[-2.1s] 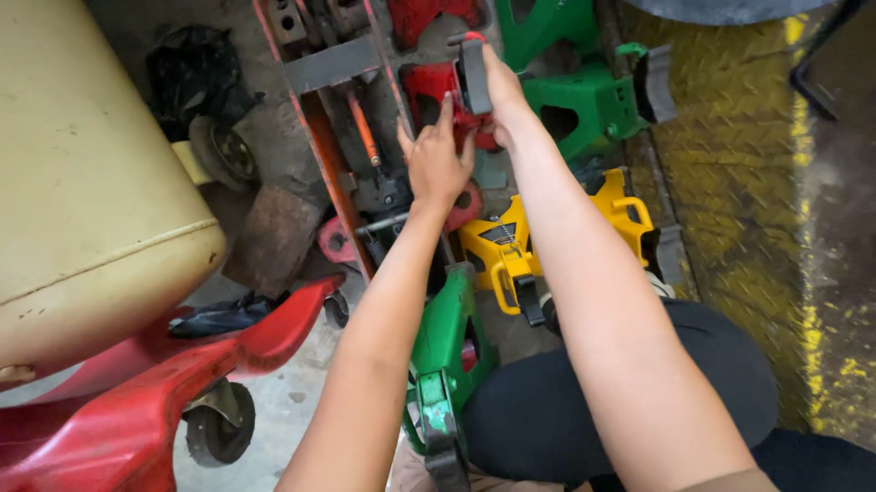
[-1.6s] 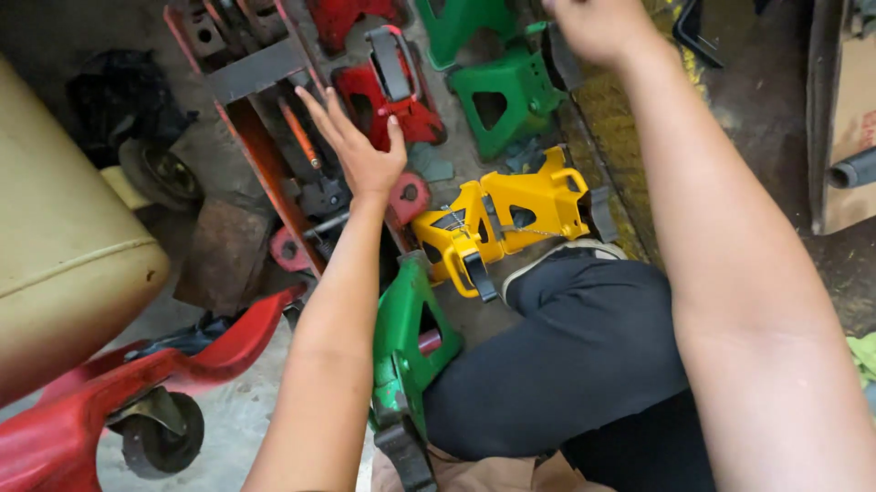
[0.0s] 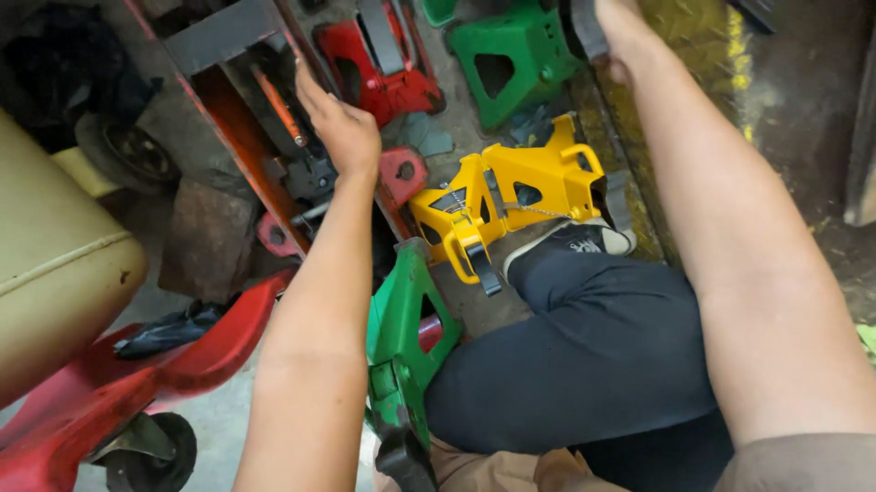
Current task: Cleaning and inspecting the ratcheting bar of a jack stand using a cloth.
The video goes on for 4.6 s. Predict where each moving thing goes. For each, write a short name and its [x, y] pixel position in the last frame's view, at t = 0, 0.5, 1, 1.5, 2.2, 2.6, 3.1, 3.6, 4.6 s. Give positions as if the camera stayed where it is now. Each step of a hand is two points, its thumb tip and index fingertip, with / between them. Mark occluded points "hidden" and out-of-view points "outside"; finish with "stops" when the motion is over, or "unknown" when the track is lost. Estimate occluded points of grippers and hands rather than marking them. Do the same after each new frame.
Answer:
green jack stand base: hidden [511, 65] [505, 72] [504, 65] [609, 37] outside outside outside outside
black ratchet bar with grey saddle: hidden [581, 27] [572, 40] [532, 37] [802, 179] outside outside outside outside
left hand: [335, 100]/[295, 56] [335, 104]/[294, 56] [337, 109]/[295, 61] [335, 104]/[290, 59] [339, 101]/[295, 53] [353, 95]/[315, 46] [367, 64]/[328, 46] outside outside

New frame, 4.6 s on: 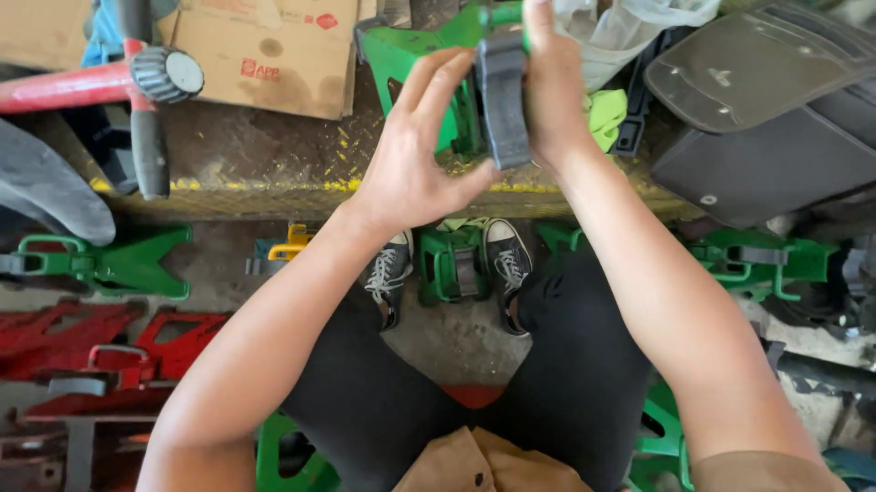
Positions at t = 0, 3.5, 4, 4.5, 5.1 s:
green jack stand base: [431, 75] [415, 123] [415, 123] [415, 123] [363, 131]
black ratchet bar with grey saddle: [502, 104] hidden hidden [221, 157] [272, 144]
lime green cloth: hidden [454, 72] [456, 64] [458, 71] [432, 40]
right hand: outside/[494, 51] [475, 32]/[460, 37] [464, 45]/[451, 19] [455, 58]/[453, 36] [390, 112]/[375, 90]

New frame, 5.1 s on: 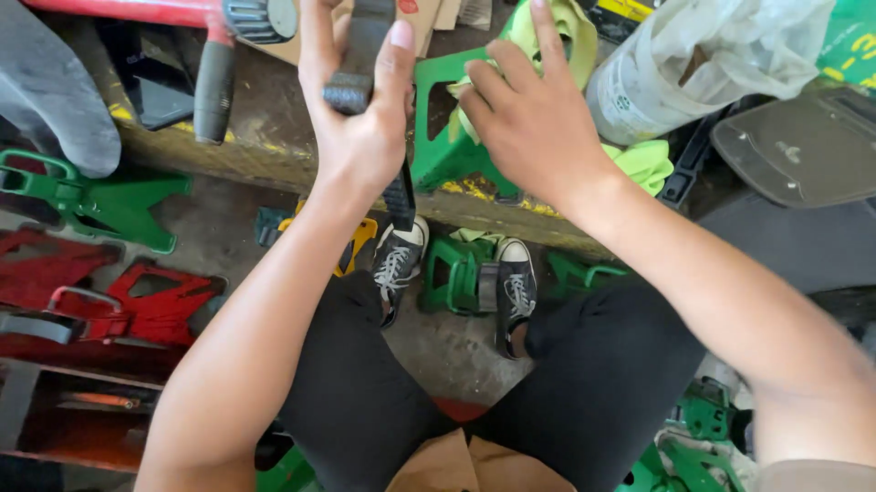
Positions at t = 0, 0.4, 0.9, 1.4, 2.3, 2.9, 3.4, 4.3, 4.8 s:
green jack stand base: [458, 123] [454, 109] [504, 91] stops
black ratchet bar with grey saddle: [372, 116] [359, 112] [365, 116] [397, 118] [413, 119] [439, 123] [348, 126] [321, 91] [411, 100]
lime green cloth: [554, 48] [554, 27] [595, 25] [583, 46] [556, 93] [466, 159] [464, 146] [457, 174] [456, 172]
left hand: [406, 31]/[378, 13] [378, 17]/[347, 7] [392, 8]/outside [435, 20]/outside [448, 20]/[421, 27] [440, 125]/[438, 31] [205, 49]/[290, 28] [164, 22]/[273, 35] [305, 34]/[401, 79]
right hand: [487, 110]/[479, 84] [487, 126]/[493, 115] outside [528, 33]/[506, 41] [535, 111]/[553, 94] [471, 165]/[455, 169] [485, 187]/[458, 170] [443, 247]/[484, 158] [446, 201]/[476, 111]

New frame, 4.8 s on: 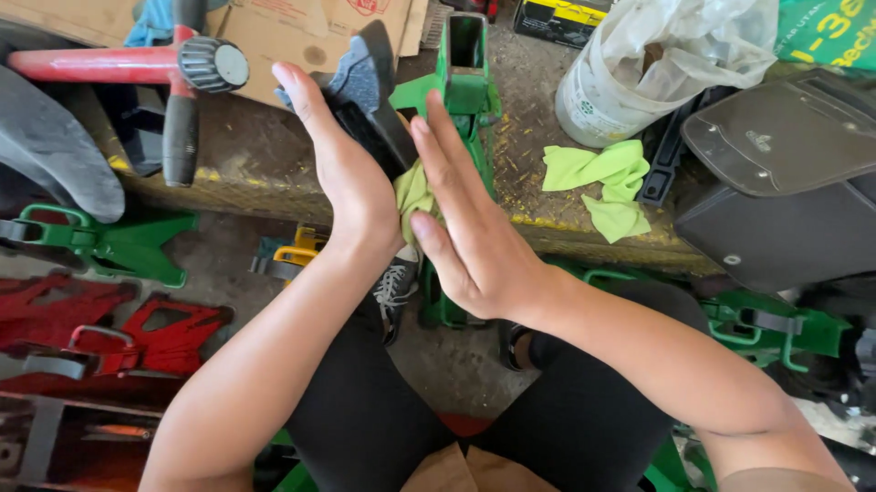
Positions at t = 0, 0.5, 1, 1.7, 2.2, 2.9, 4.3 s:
black ratchet bar with grey saddle: [376, 130] [334, 136] [411, 188] [417, 204] [425, 221] [410, 210] [437, 219]
lime green cloth: [416, 200] [417, 241] [441, 204] [403, 169] [404, 166] [449, 122] [490, 105]
left hand: [266, 82]/[368, 110] [188, 74]/[312, 95] [283, 72]/[380, 99] [286, 84]/[343, 58] [285, 88]/[324, 70] [276, 71]/[376, 56] [371, 73]/[470, 133]
right hand: [411, 226]/[426, 141] [482, 282]/[418, 184] [463, 218]/[439, 191] [439, 188]/[419, 153] [437, 185]/[416, 144] [460, 173]/[460, 148] [510, 123]/[517, 86]

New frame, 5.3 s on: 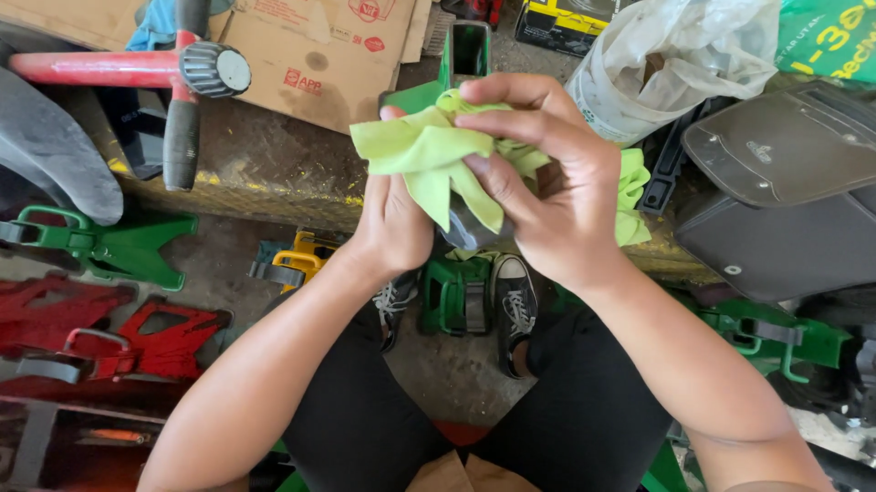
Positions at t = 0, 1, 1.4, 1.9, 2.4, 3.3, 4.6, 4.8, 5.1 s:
black ratchet bar with grey saddle: [463, 219] [458, 214] [454, 218] [454, 221] [326, 154] [337, 175] stops
lime green cloth: [441, 153] [459, 122] [448, 136] [430, 127] [411, 195] [464, 221] [425, 185] [434, 205] [423, 190]
left hand: [409, 149]/[459, 123] [407, 140]/[452, 119] [443, 135]/[456, 140] [446, 139]/[453, 110] [201, 70]/[321, 96] [163, 86]/[306, 114] [172, 80]/[305, 114] [187, 88]/[309, 122] [201, 95]/[325, 116]
right hand: [475, 156]/[472, 121] [485, 122]/[477, 108] [444, 159]/[428, 123] [446, 152]/[427, 159] [419, 200]/[414, 184] [456, 221]/[447, 209] [439, 213]/[418, 189] [444, 221]/[421, 201] [450, 204]/[409, 186]

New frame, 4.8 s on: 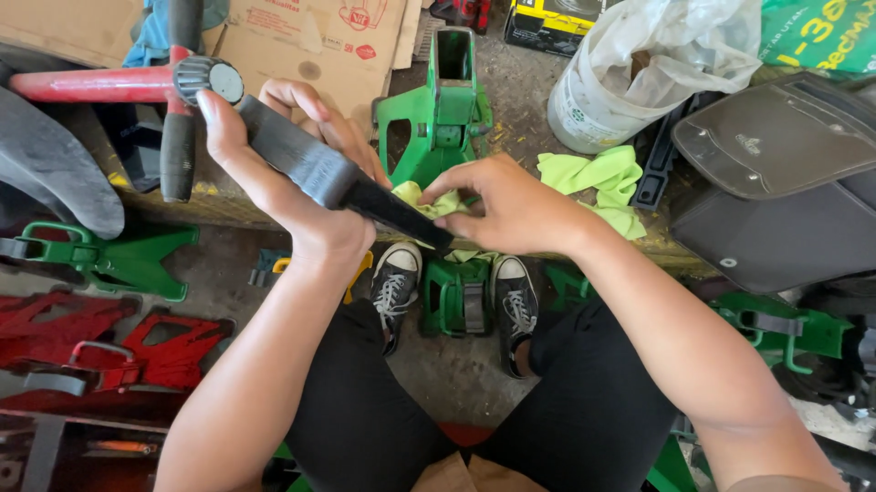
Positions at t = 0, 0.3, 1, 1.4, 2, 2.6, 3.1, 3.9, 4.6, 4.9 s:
black ratchet bar with grey saddle: [339, 180] [342, 180] [347, 175] [349, 174] [350, 172] [361, 172] [387, 165] [406, 147] [433, 160] [451, 169]
lime green cloth: [435, 208] [424, 193] [422, 188] [418, 189] [419, 188] [424, 190] [434, 184] [438, 131] [471, 144] [487, 162]
left hand: [189, 98]/[310, 128] [203, 105]/[325, 123] [227, 104]/[337, 129] [233, 112]/[336, 133] [234, 108]/[337, 130] [256, 111]/[348, 137] [293, 102]/[363, 133] [319, 77]/[377, 108] [364, 86]/[418, 128] [389, 95]/[435, 137]
right hand: [445, 224]/[422, 204] [451, 207]/[410, 190] [434, 209]/[404, 186] [448, 207]/[409, 171] [435, 207]/[404, 177] [441, 209]/[408, 181] [442, 203]/[415, 180] [440, 160]/[424, 129] [485, 172]/[457, 146] [478, 203]/[469, 167]

